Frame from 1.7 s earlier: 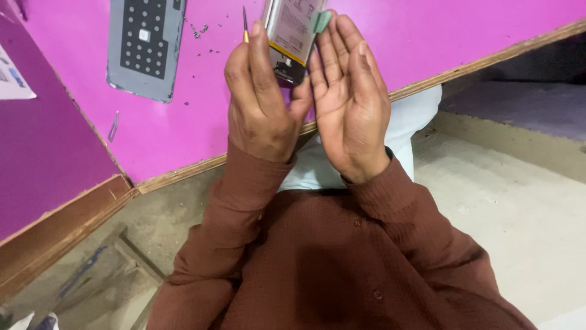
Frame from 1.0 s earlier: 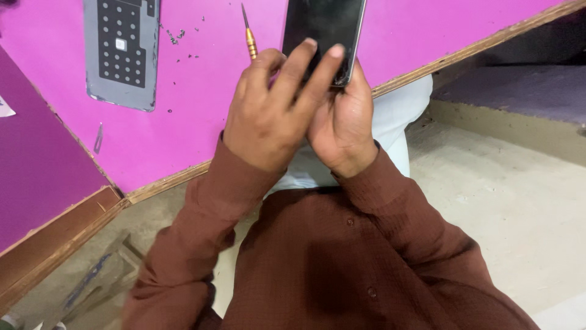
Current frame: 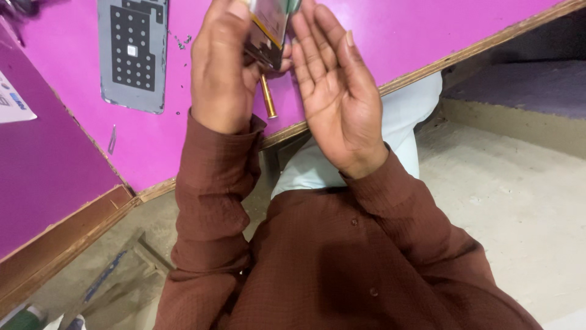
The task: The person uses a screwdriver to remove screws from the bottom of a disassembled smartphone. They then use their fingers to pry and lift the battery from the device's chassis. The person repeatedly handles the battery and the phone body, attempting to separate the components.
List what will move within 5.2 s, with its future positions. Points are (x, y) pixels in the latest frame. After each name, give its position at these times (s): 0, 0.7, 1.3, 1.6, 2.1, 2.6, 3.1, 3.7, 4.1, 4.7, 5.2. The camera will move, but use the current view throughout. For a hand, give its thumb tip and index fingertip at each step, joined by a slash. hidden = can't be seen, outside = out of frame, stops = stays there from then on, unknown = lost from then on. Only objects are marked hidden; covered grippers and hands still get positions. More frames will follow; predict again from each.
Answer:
opened smartphone with exposed battery: (272, 23) (276, 19) (291, 16) (290, 9) (329, 19) (317, 9) (315, 7) outside (324, 8) (317, 15) (328, 18)
gold precision screwdriver: (264, 84) (264, 84) (264, 84) (264, 84) (264, 84) (264, 84) (264, 84) (264, 84) (264, 84) (264, 84) (258, 57)
left hand: (225, 16)/outside (227, 15)/(264, 11) (262, 20)/(280, 6) (279, 24)/outside (341, 48)/outside (348, 143)/(317, 51) (348, 129)/(313, 49) (337, 81)/(321, 21) (306, 47)/(284, 4) (262, 95)/(263, 60) (259, 85)/(264, 65)
right hand: (350, 29)/(315, 3) (279, 59)/(283, 42) (289, 51)/(291, 48) (314, 37)/(304, 19) (381, 11)/(323, 14) (372, 2)/outside (371, 1)/outside (383, 9)/outside (351, 42)/(329, 15) (343, 40)/(327, 20) (326, 71)/outside

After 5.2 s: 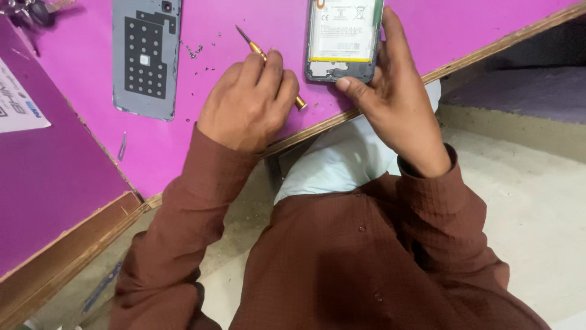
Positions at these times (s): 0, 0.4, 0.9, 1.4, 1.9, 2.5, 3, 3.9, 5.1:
gold precision screwdriver: (271, 66) (280, 63) (288, 66) (309, 84) (301, 60) (304, 61) (323, 32) (326, 50) (328, 48)
left hand: (271, 93)/(276, 73) (275, 96)/(276, 78) (289, 87)/(297, 65) (294, 83)/(306, 61) (303, 80)/(298, 62) (306, 81)/(301, 63) (336, 71)/(304, 9) (322, 69)/(324, 20) (322, 61)/(335, 21)
right hand: (338, 79)/outside (325, 86)/(377, 4) (329, 90)/(379, 8) (328, 92)/(365, 17) (317, 97)/(339, 56) (319, 94)/(339, 52) (330, 86)/(340, 51) (326, 84)/(341, 57) (333, 78)/(341, 58)

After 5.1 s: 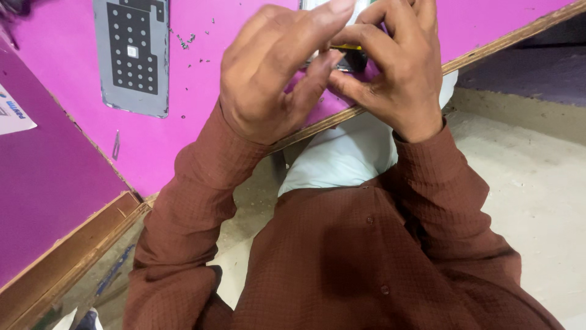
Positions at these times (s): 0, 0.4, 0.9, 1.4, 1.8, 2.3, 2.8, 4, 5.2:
opened smartphone with exposed battery: (348, 18) (348, 18) (348, 18) (348, 18) (337, 24) (328, 11) (296, 22) (318, 2) (346, 3)
gold precision screwdriver: (324, 46) (317, 41) (232, 79) (204, 43) stops
left hand: (323, 51)/(336, 7) (336, 47)/outside (245, 87)/(224, 87) (260, 95)/(264, 58) (334, 78)/(334, 22) (337, 38)/outside (247, 5)/(257, 28) (339, 126)/(302, 29) (262, 58)/(242, 20)
right hand: (335, 67)/(344, 46) (329, 70)/(346, 49) (309, 91)/(321, 17) (316, 71)/(344, 2) (384, 32)/outside outside outside outside outside

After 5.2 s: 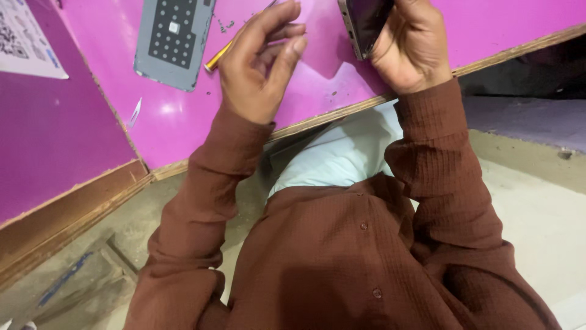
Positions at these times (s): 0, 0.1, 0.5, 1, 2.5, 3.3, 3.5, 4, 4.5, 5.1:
opened smartphone with exposed battery: (366, 18) (369, 19) (409, 25) (354, 34) (344, 36) stops
left hand: (299, 46)/(288, 12) (298, 34)/(292, 10) (380, 95)/(370, 40) (326, 80)/(338, 61) (304, 35)/(298, 31) (320, 66)/(339, 25) (319, 70)/(342, 31) (317, 68)/(340, 30) (318, 62)/(335, 25) (323, 66)/(340, 31)
right hand: outside outside (418, 12)/outside (383, 58)/(362, 38) (348, 73)/(355, 59) (330, 102)/(341, 50) (330, 104)/(340, 48) (327, 102)/(341, 48) (327, 94)/(344, 67) (322, 97)/(346, 54)

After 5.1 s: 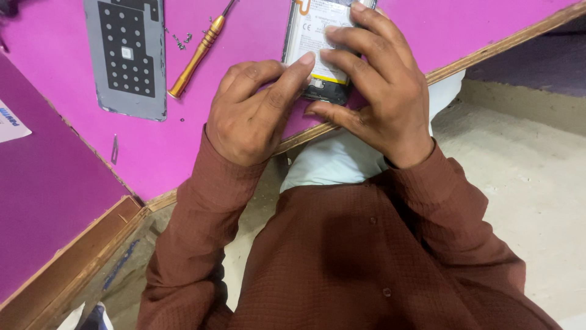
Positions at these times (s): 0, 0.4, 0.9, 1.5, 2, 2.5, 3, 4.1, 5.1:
gold precision screwdriver: (202, 49) (202, 49) (202, 49) (202, 49) (202, 49) (217, 45) (187, 91) (271, 59) (298, 79)
left hand: (297, 88)/(306, 53) (294, 84)/(303, 49) (309, 101)/(317, 62) (286, 80)/(292, 45) (236, 73)/(233, 38) (196, 62)/(199, 34) (211, 90)/(202, 48) (304, 71)/(234, 15) (320, 83)/(285, 52)
right hand: (308, 110)/(330, 57) (308, 110)/(330, 58) (307, 107)/(327, 79) (316, 117)/(316, 78) (314, 117)/(321, 79) (318, 112)/(329, 76) (321, 108)/(324, 82) (316, 106)/(326, 65) (316, 101)/(328, 67)

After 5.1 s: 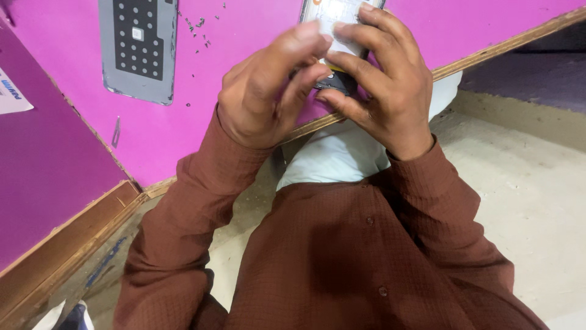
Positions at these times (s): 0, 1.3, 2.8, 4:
gold precision screwdriver: (311, 60) (335, 53) hidden hidden
left hand: (330, 69)/(305, 28) (359, 55)/(384, 9) (361, 95)/(376, 52) (359, 89)/(380, 47)
right hand: (321, 93)/(335, 60) (342, 55)/(339, 37) (330, 77)/(330, 51) (328, 71)/(333, 37)

